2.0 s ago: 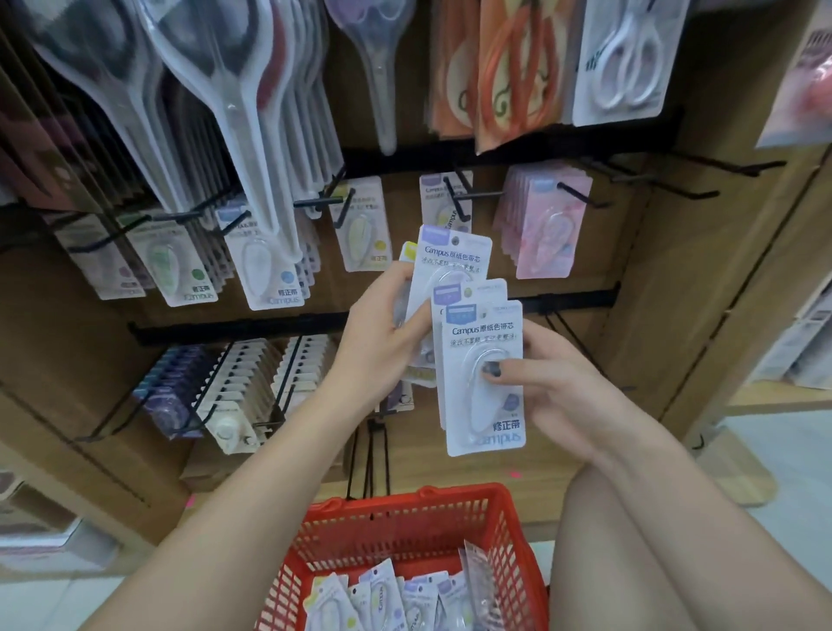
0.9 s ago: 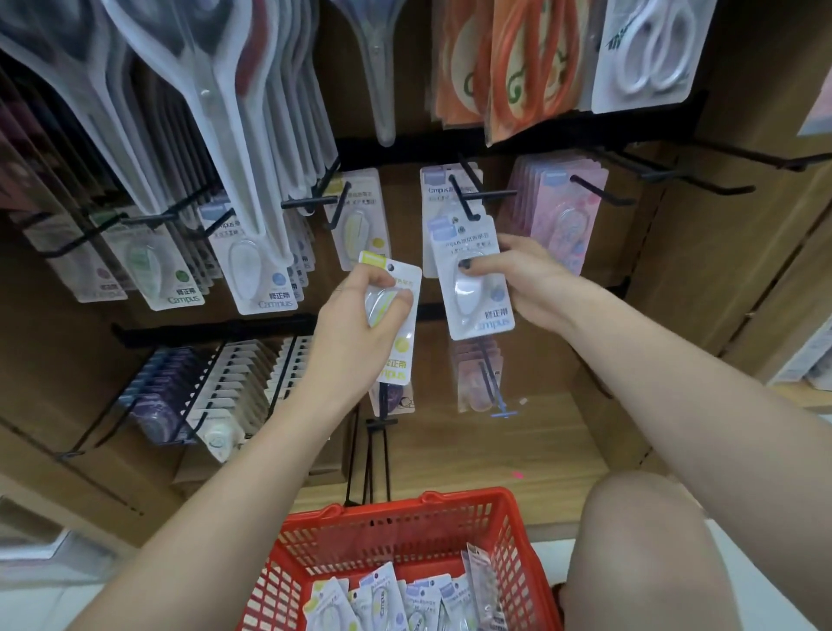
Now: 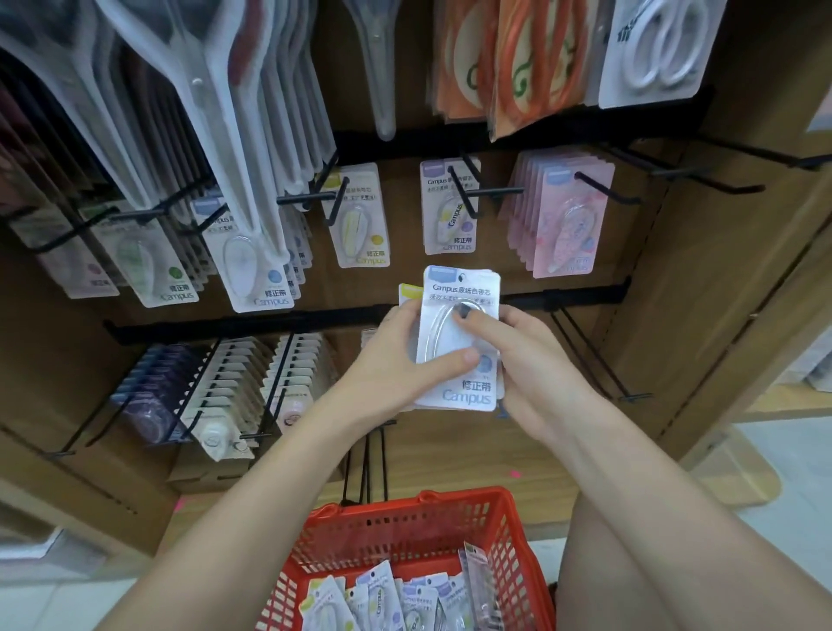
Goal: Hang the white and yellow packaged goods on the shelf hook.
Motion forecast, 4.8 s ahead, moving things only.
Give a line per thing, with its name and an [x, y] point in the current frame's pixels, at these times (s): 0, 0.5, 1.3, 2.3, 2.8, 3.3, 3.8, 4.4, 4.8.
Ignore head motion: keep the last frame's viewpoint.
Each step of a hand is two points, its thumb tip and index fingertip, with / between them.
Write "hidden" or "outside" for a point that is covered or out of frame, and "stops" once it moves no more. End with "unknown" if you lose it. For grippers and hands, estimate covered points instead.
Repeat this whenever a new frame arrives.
purple-label correction tape pack: [439, 302] [493, 312] [461, 237] [459, 213] stops
blue-label correction tape packs: [459, 338] [379, 315] [382, 300] [313, 330] [294, 348] [212, 329] [200, 306] [200, 295] [248, 260]
yellow-label correction tape pack: [408, 302] [383, 287] [341, 263] [345, 320] [346, 349] [337, 329] [333, 289] [342, 277] [353, 239]
left hand: [480, 351]/[462, 305] [401, 316]/[387, 280] [399, 329]/[380, 268] [329, 332]/[300, 285] [295, 356]/[274, 326] [222, 342]/[206, 316] [196, 308]/[187, 292] [198, 289]/[185, 280] [245, 259]/[226, 255]
right hand: [456, 317]/[451, 314] [524, 315]/[501, 294] [476, 230]/[478, 226] [362, 303]/[355, 313] [333, 342]/[322, 332] [344, 323]/[344, 313] [337, 271]/[341, 270] [340, 253]/[348, 263] [346, 217]/[367, 235]

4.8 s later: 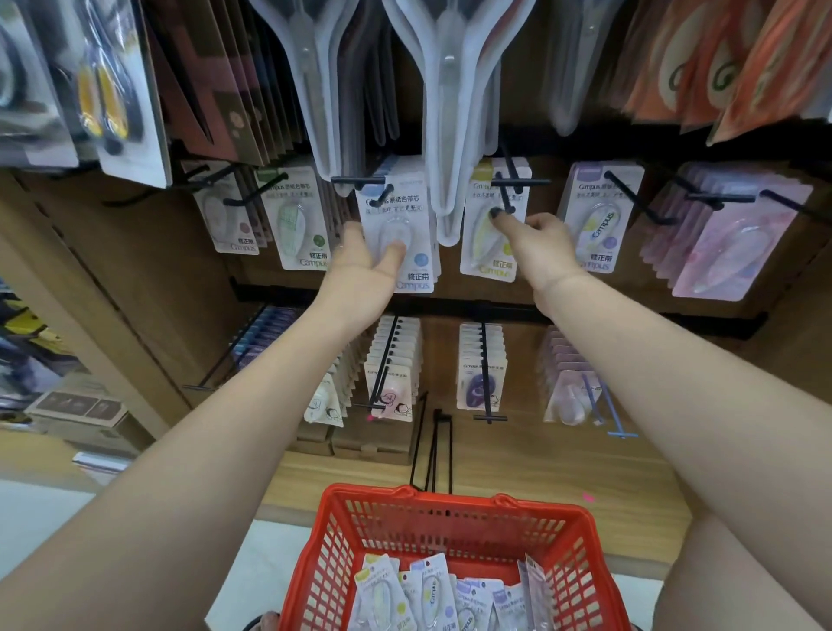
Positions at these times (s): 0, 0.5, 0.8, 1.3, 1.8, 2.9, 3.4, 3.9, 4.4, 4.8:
yellow-label correction tape pack: [494, 232] [491, 212] stops
yellow-label correction tape pack: [383, 596] [383, 596] [383, 596] [382, 593] [389, 595] [392, 601] [397, 592] [436, 542] [488, 462] [509, 381]
yellow-label correction tape pack: hidden hidden hidden hidden hidden hidden outside [430, 574] [486, 466] [556, 332]
purple-label correction tape pack: [434, 593] [434, 593] [434, 593] [434, 593] [434, 593] [448, 603] [469, 580] [497, 554] [584, 477] [632, 390]
purple-label correction tape pack: hidden [463, 630] [463, 630] [463, 630] [462, 615] [466, 628] [486, 615] [494, 627] [543, 533] [566, 427]
left hand: [398, 236]/[372, 231] [378, 422]/[366, 423] [395, 585]/[379, 571] [409, 611]/[363, 613] [400, 626]/[366, 590] [407, 617]/[358, 590] [408, 618]/[386, 579] [454, 539]/[439, 526] [537, 503]/[481, 440] [566, 422]/[497, 360]
right hand: [494, 209]/[508, 229] [508, 402]/[520, 397] [473, 578]/[479, 568] outside/[491, 618] [446, 606]/[470, 612] [449, 610]/[473, 595] [470, 593]/[478, 574] [496, 562]/[490, 528] [576, 478]/[557, 448] [615, 397]/[601, 376]

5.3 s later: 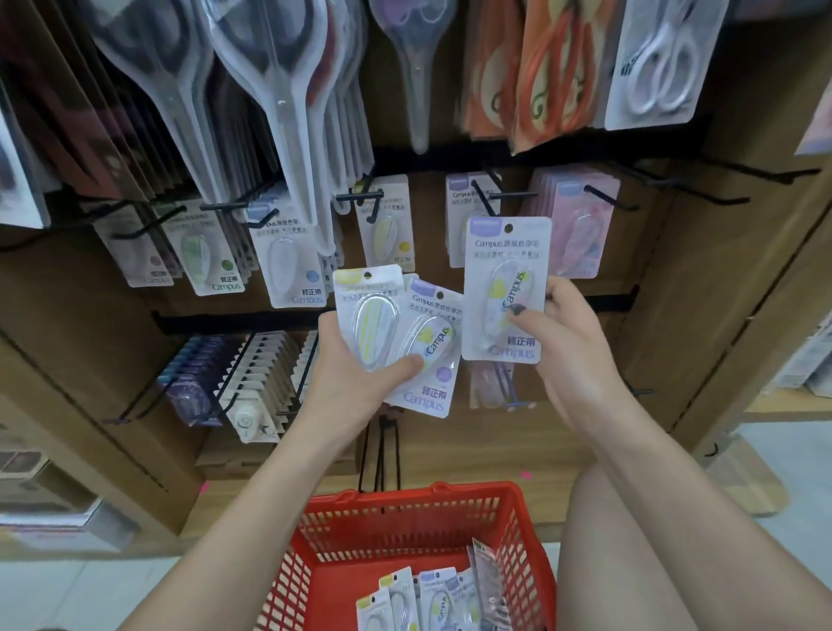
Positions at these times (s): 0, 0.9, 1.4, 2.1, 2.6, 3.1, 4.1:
yellow-label correction tape pack: [372, 323] [371, 307] [359, 305] [347, 312] [366, 317] [316, 317] [301, 333]
yellow-label correction tape pack: [410, 284] [406, 273] hidden hidden [410, 266] [390, 263] [363, 238]
purple-label correction tape pack: [504, 289] [477, 229] [457, 219] stops
purple-label correction tape pack: [426, 347] [421, 336] [415, 331] [434, 318] [433, 340] [420, 320] [399, 257]
left hand: [420, 360]/[373, 319] [414, 345]/[370, 303] [407, 343]/[365, 305] [359, 320]/[343, 306] [368, 325]/[367, 310] [324, 329]/[327, 306] [312, 336]/[310, 331]
right hand: [511, 313]/[510, 294] [478, 231]/[493, 240] [417, 320]/[405, 318] [439, 314]/[424, 298] [427, 335]/[411, 313] [422, 326]/[417, 295] [393, 254]/[402, 240]

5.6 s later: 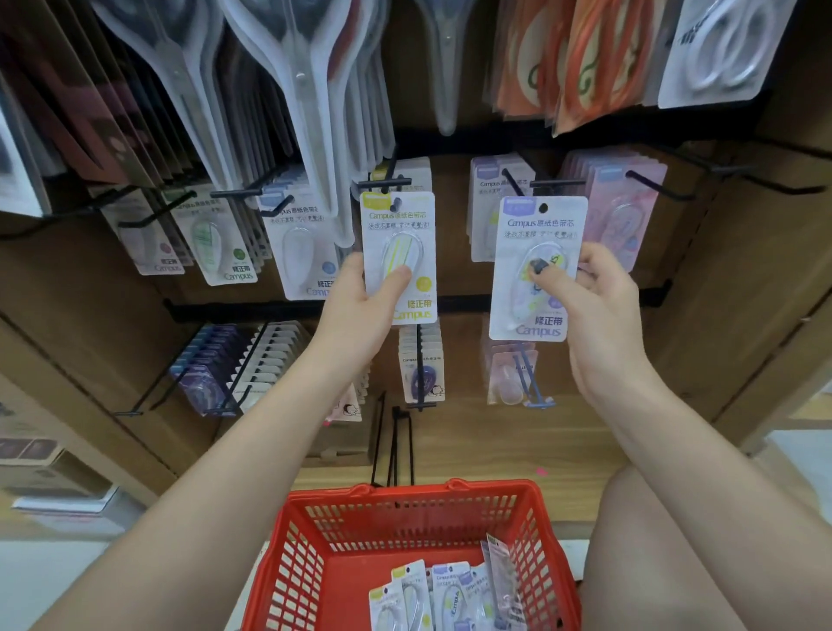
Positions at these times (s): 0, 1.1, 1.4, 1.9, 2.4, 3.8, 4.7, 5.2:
yellow-label correction tape pack: [399, 258] [403, 226] stops
purple-label correction tape pack: [537, 268] [501, 218] [502, 209] stops
yellow-label correction tape pack: [387, 610] [387, 610] [387, 610] [387, 610] [387, 595] [400, 586] [352, 576] [386, 570]
yellow-label correction tape pack: [413, 595] [413, 595] [413, 595] [413, 595] [413, 595] hidden [373, 586] [421, 565]
purple-label correction tape pack: hidden hidden [451, 599] [451, 599] [451, 599] outside [421, 597] [443, 512]
left hand: [400, 264]/[395, 255] [406, 230]/[372, 239] [392, 326]/[376, 321] [382, 605]/[360, 592] [413, 627]/[366, 630] [426, 610]/[395, 607] [376, 581]/[370, 565] [412, 573]/[423, 532]
right hand: [534, 266]/[541, 254] [490, 205]/[517, 222] [499, 293]/[525, 279] [463, 602]/[466, 581] outside/[465, 612] [447, 630]/[453, 570] [428, 595]/[434, 579] [434, 530]/[423, 520]

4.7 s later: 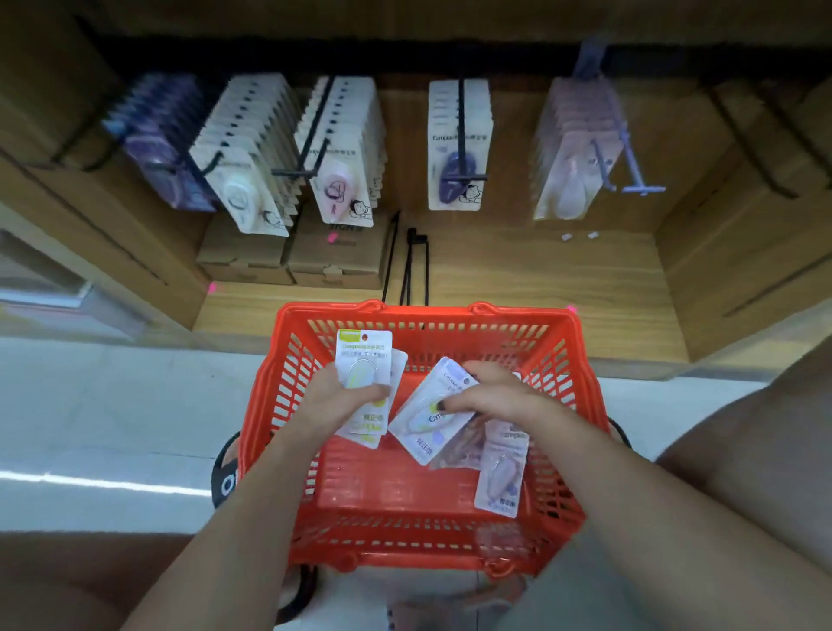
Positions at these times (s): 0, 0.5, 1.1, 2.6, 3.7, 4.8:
yellow-label correction tape pack: [363, 380] [429, 378] [449, 337] [501, 191] [741, 30] outside
yellow-label correction tape pack: [383, 397] [444, 378] [434, 393] [457, 338] [576, 243] [507, 103]
purple-label correction tape pack: [434, 411] [471, 329] [465, 313] [511, 292] outside outside
left hand: [386, 393]/[380, 379] [435, 384]/[447, 346] [433, 379]/[445, 335] [498, 266]/[484, 226] [613, 155]/[584, 148] [530, 7]/outside
right hand: [443, 409]/[450, 397] [461, 346]/[445, 336] [452, 336]/[439, 338] [510, 236]/[520, 272] outside outside/[604, 8]

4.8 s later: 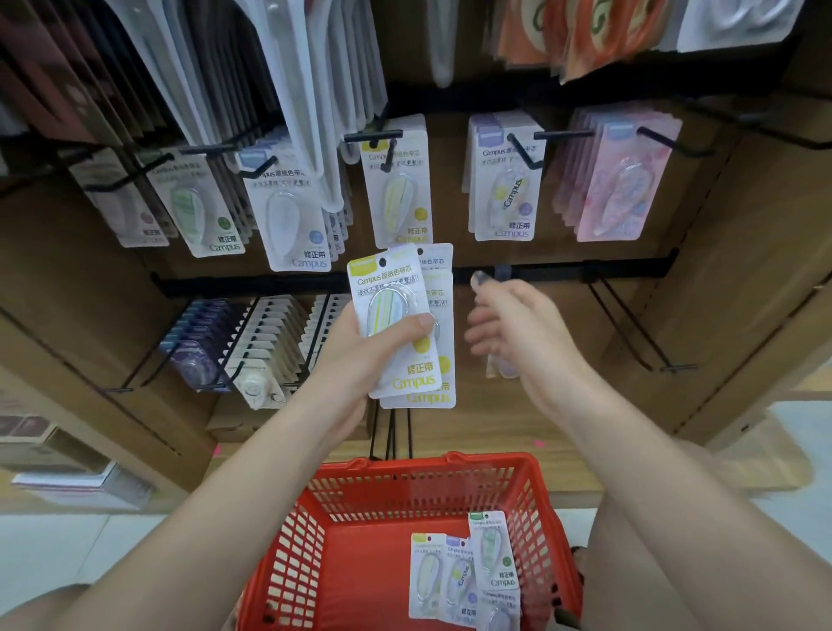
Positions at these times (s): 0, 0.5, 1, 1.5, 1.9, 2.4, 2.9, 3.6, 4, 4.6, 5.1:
yellow-label correction tape pack: [395, 321] [392, 324] [407, 327] [409, 245] [388, 230] [398, 195] stops
yellow-label correction tape pack: [429, 358] [405, 402] [370, 361] [343, 345] [343, 349] [343, 354] [367, 387] [442, 368] [442, 340] [433, 340] [423, 335]
purple-label correction tape pack: hidden hidden hidden hidden hidden hidden hidden [490, 329] [528, 299] [524, 229] [506, 190]
purple-label correction tape pack: [437, 260] [430, 286] [388, 273] [345, 259] [335, 259] [353, 273] [383, 307] [448, 286] [436, 258] [438, 255] [429, 250]
left hand: [430, 323]/[418, 296] [414, 304]/[416, 294] [377, 307]/[390, 296] [338, 294]/[347, 280] [339, 297]/[350, 282] [336, 306]/[351, 295] [359, 334]/[377, 323] [440, 316]/[451, 311] [439, 293]/[446, 286] [435, 297]/[439, 293] [419, 290]/[427, 282]
right hand: [473, 280]/[477, 304] [391, 365]/[420, 360] [404, 344]/[412, 325] [403, 276]/[418, 258] [380, 259]/[392, 243] [385, 205]/[402, 208] [398, 306]/[382, 327] [475, 323]/[463, 322] [538, 303]/[530, 289] [542, 220]/[540, 212] [504, 207]/[536, 218]

